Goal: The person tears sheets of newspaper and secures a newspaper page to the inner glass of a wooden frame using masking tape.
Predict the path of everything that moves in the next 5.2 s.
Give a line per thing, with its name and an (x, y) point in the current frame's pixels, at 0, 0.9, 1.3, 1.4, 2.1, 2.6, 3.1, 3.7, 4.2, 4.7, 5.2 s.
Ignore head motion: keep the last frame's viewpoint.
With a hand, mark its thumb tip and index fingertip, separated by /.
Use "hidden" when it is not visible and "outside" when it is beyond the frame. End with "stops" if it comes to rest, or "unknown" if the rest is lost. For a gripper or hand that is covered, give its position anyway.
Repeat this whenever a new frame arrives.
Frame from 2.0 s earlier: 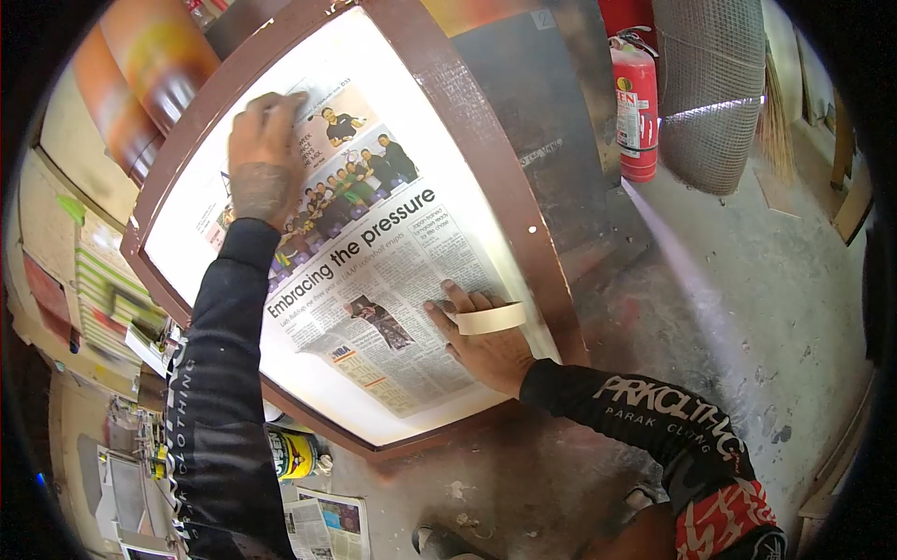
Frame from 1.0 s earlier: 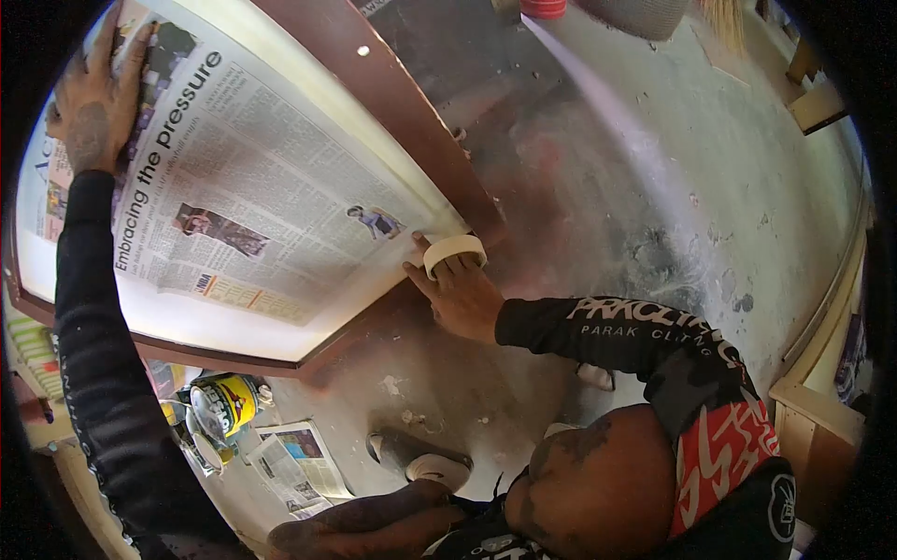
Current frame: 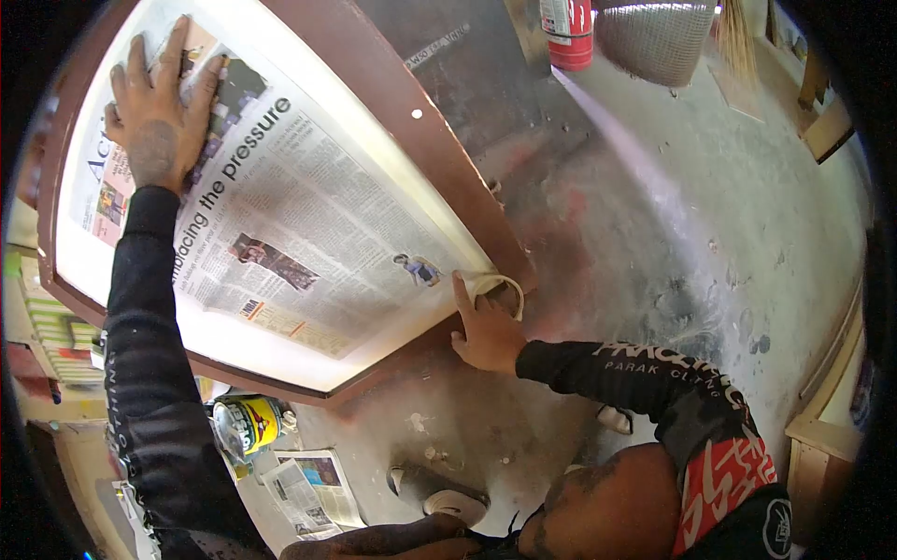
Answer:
newspaper page with 'Embracing the pressure' headline: (245, 196) (231, 196) (248, 206) (249, 203) (241, 194) (227, 196) (224, 193) (240, 199) (236, 194) (206, 200) (205, 203)
roll of masking tape: (495, 297) (496, 303) (500, 305) (499, 305) (497, 307) (496, 310) (496, 311) (496, 308) (500, 199) outside outside
left hand: (222, 68)/(192, 21) (226, 68)/(193, 24) (230, 67)/(179, 26) (232, 67)/(182, 25) (227, 66)/(195, 19) (228, 64)/(193, 21) (218, 41)/(183, 8) (213, 41)/(181, 7) (215, 40)/(179, 13) (205, 39)/(186, 13) (215, 32)/(198, 12)
right hand: (458, 338)/(463, 276) (462, 344)/(465, 280) (464, 342)/(466, 281) (464, 342)/(466, 282) (459, 345)/(465, 283) (460, 345)/(465, 281) (459, 348)/(464, 282) (462, 345)/(463, 282) (553, 145)/(496, 112) unknown

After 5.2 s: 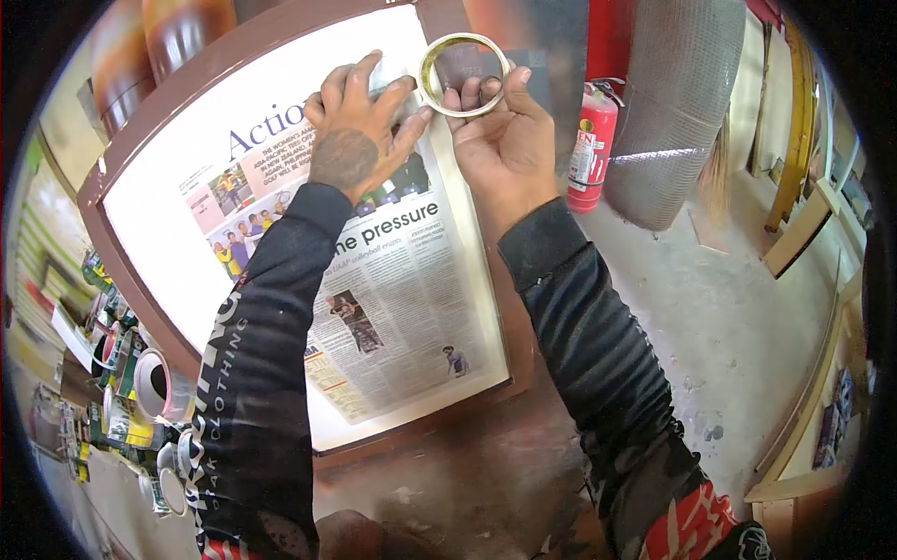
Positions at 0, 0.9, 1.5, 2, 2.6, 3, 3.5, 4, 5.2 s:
roll of masking tape: (464, 76) (510, 208) (470, 224) (454, 249) (464, 202) (447, 161) (438, 150) stops
left hand: (420, 118)/(408, 85) (398, 106)/(401, 93) (399, 107)/(396, 87) (419, 114)/(399, 91) (387, 104)/(391, 78) (386, 103)/(385, 67) unknown
right hand: (524, 70)/(505, 76) (525, 150)/(506, 157) (442, 149)/(458, 151) (433, 119)/(435, 127) (419, 74)/(427, 69) (411, 36)/(423, 33) (400, 29)/(407, 27) (405, 26)/(417, 25) (476, 168)/(486, 168)

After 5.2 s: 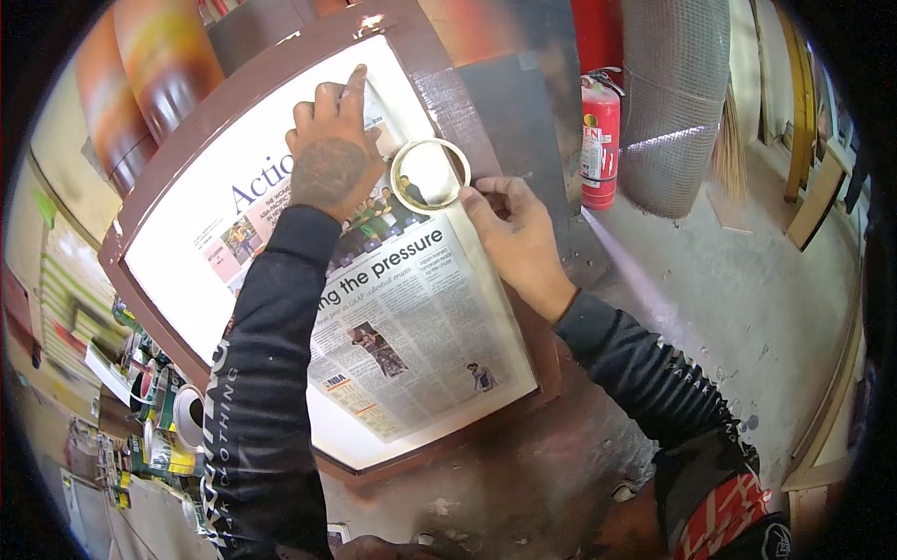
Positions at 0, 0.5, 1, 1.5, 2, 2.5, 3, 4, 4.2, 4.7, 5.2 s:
roll of masking tape: (429, 175) (427, 178) (464, 178) (455, 179) (464, 224) (504, 313) (499, 319) (495, 306) (487, 300) (492, 305) (491, 297)
left hand: (368, 134)/(365, 68) (368, 130)/(376, 65) (372, 142)/(370, 70) (366, 134)/(364, 69) (364, 125)/(376, 61) (369, 134)/(364, 65) (369, 131)/(366, 60) (367, 130)/(372, 72) (363, 133)/(394, 90) (436, 282)/(473, 240) (453, 289)/(480, 255)
right hand: (466, 194)/(480, 190) (450, 190)/(473, 191) (450, 139)/(467, 118) (446, 189)/(447, 158) (464, 251)/(451, 212) (503, 319)/(486, 304) (477, 285)/(476, 290) (468, 275)/(471, 281) (469, 274)/(474, 287) (470, 276)/(470, 281) (480, 313)/(472, 281)

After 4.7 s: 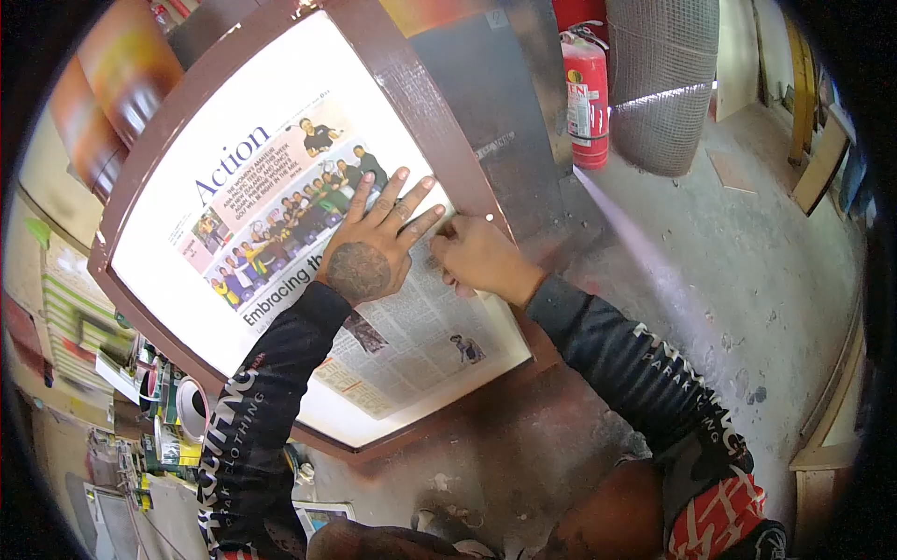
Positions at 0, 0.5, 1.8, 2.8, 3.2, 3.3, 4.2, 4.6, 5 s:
roll of masking tape: (462, 273) (458, 264) (518, 377) (532, 389) stops
left hand: (404, 252)/(437, 205) (421, 258)/(446, 221) (419, 265)/(441, 220) unknown
right hand: (434, 243)/(439, 249) (446, 282)/(438, 249) (525, 374)/(513, 366) (522, 363)/(511, 370) (516, 358)/(506, 367) stops

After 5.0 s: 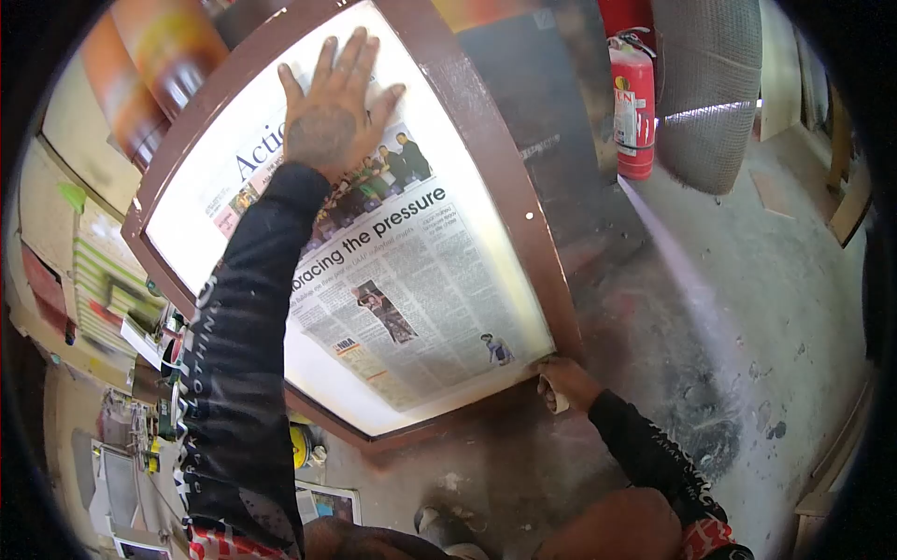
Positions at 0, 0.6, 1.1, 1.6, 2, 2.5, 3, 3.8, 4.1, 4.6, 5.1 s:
roll of masking tape: (554, 395) (553, 394) (550, 382) (552, 387) (551, 397) (544, 403) (541, 401) (532, 403) (540, 399) (556, 402) (559, 403)
dark metal scraper blade: hidden hidden hidden hidden hidden hidden (260, 462) (256, 457) (241, 465) (287, 441) (510, 394)
left hand: (399, 98)/(379, 46) (514, 326)/(521, 283) (548, 352)/(528, 311) (550, 358)/(529, 310) (544, 359)/(533, 313) (371, 464)/(370, 460) (267, 452)/(245, 427) (254, 448)/(239, 423) (230, 446)/(233, 446) (269, 438)/(269, 429) (501, 396)/(501, 380)
right hand: (540, 366)/(534, 375) (537, 370)/(532, 372) (549, 384)/(552, 372) (551, 395)/(550, 387) (547, 398)/(545, 395) (547, 395)/(544, 392) (543, 392)/(541, 391) (534, 393)/(533, 393) (541, 395)/(539, 395) (552, 398)/(549, 396) (553, 406)/(549, 403)

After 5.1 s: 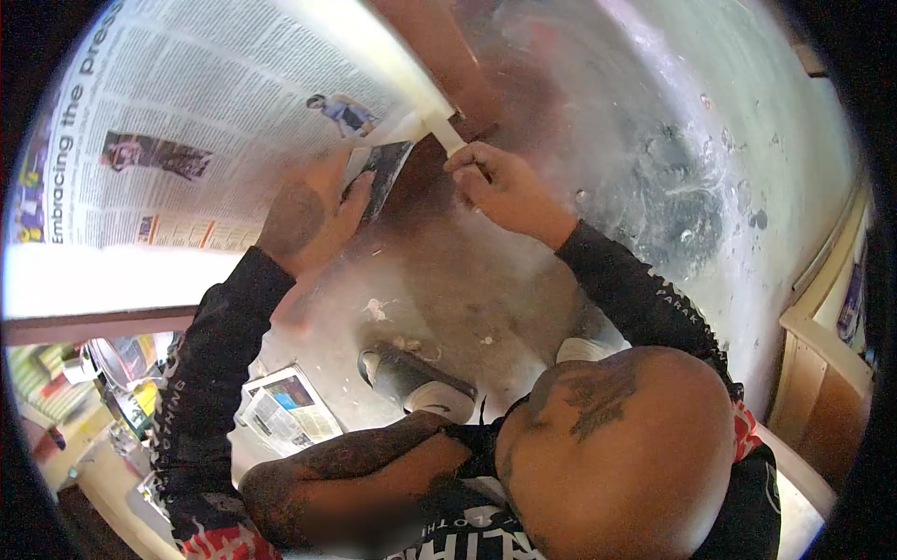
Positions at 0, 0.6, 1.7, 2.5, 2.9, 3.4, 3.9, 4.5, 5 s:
roll of masking tape: (469, 168) (471, 164) (432, 272) (441, 243) (411, 264) (440, 225) (488, 97) (454, 103) (441, 103)
dark metal scraper blade: (376, 175) (416, 119) (438, 120) (465, 309) stops
left hand: (365, 184)/(360, 159) (411, 132)/(400, 117) (411, 146)/(401, 137) (417, 293)/(399, 270) (389, 270)/(393, 254) (333, 287)/(337, 286) (269, 281)/(268, 280) (266, 287)/(259, 283) (265, 284)/(259, 282)
right hand: (461, 174)/(454, 172) (464, 172)/(454, 167) (436, 301)/(435, 286) (484, 278)/(454, 257) (448, 290)/(421, 277) (460, 252)/(429, 222) (472, 106)/(491, 92) (434, 116)/(482, 105) (423, 110)/(472, 95)

